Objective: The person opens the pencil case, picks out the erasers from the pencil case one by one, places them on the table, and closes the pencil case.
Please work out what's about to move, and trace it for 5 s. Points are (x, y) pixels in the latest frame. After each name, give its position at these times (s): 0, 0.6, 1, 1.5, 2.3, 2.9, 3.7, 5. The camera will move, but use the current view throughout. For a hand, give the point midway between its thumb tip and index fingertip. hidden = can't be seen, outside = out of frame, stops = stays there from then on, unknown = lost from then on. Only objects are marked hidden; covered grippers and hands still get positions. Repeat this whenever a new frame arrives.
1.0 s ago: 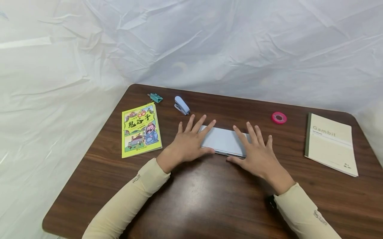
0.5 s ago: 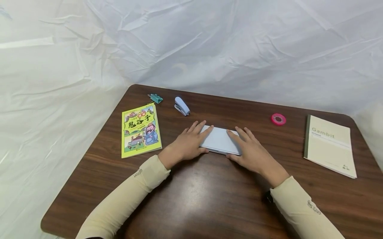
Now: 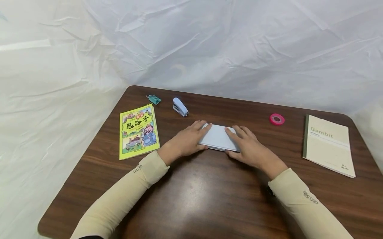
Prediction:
light blue pencil case: (219, 138) (220, 137) (220, 137) (223, 137) (224, 129) stops
left hand: (212, 136) (212, 136) (212, 136) (209, 133) (202, 134) stops
right hand: (228, 140) (228, 141) (228, 140) (232, 136) (254, 112) (251, 113) (253, 116) (245, 151)

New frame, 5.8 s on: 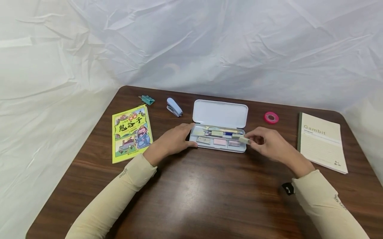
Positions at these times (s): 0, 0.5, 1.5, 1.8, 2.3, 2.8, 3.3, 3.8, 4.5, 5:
pale yellow eraser: (245, 140) (259, 131) stops
pink eraser: (235, 143) (235, 143) (235, 143) (235, 143) (235, 143) (235, 143) (234, 144) (243, 140) (277, 133) (278, 133)
right hand: (250, 141) (265, 132) (266, 132) (265, 133) (265, 134) (242, 143) (236, 145) (245, 142) (279, 134) (282, 135)

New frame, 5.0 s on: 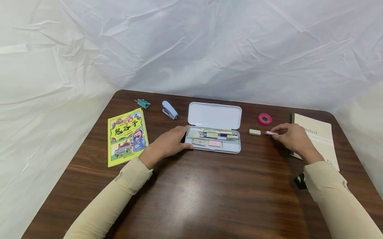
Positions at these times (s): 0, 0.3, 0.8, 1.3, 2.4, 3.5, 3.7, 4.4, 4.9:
pale yellow eraser: (232, 137) (232, 137) (232, 137) (232, 137) (231, 136) (257, 136) (257, 136) (255, 139) (255, 139)
right hand: (276, 135) (274, 138) (273, 138) (237, 136) (234, 138) (259, 138) (259, 138) (258, 142) (258, 143)

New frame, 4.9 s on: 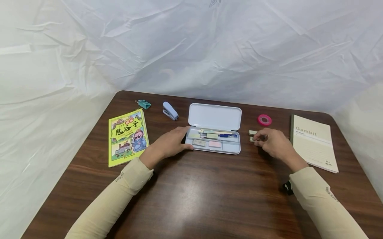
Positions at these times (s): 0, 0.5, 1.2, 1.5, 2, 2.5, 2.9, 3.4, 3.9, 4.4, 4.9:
pale green eraser: hidden (214, 133) (209, 131) (209, 131) (212, 130) (221, 131) (245, 132) (269, 141) (269, 144) stops
right hand: (258, 143) (234, 134) (211, 132) (211, 132) (214, 131) (224, 132) (249, 135) (274, 143) (273, 146) (272, 147) (269, 143)

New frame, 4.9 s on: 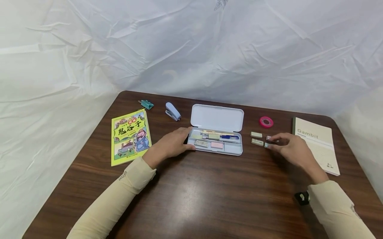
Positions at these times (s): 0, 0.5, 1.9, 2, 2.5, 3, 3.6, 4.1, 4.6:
pale yellow eraser: (214, 136) (214, 136) (218, 134) (222, 134) (243, 136) (255, 145) (256, 148) stops
right hand: (271, 144) (232, 135) (223, 136) (226, 136) (246, 139) (260, 146) (261, 152) (260, 154) (244, 145)

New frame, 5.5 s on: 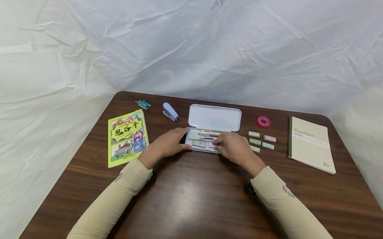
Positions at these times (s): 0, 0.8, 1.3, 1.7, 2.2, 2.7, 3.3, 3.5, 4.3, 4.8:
pink eraser: (213, 145) (213, 146) (216, 145) (227, 140) (263, 145) (269, 152) stops
right hand: (215, 147) (214, 146) (216, 147) (228, 142) (264, 148) (271, 155) (255, 145) (231, 141) (201, 145) (202, 145)

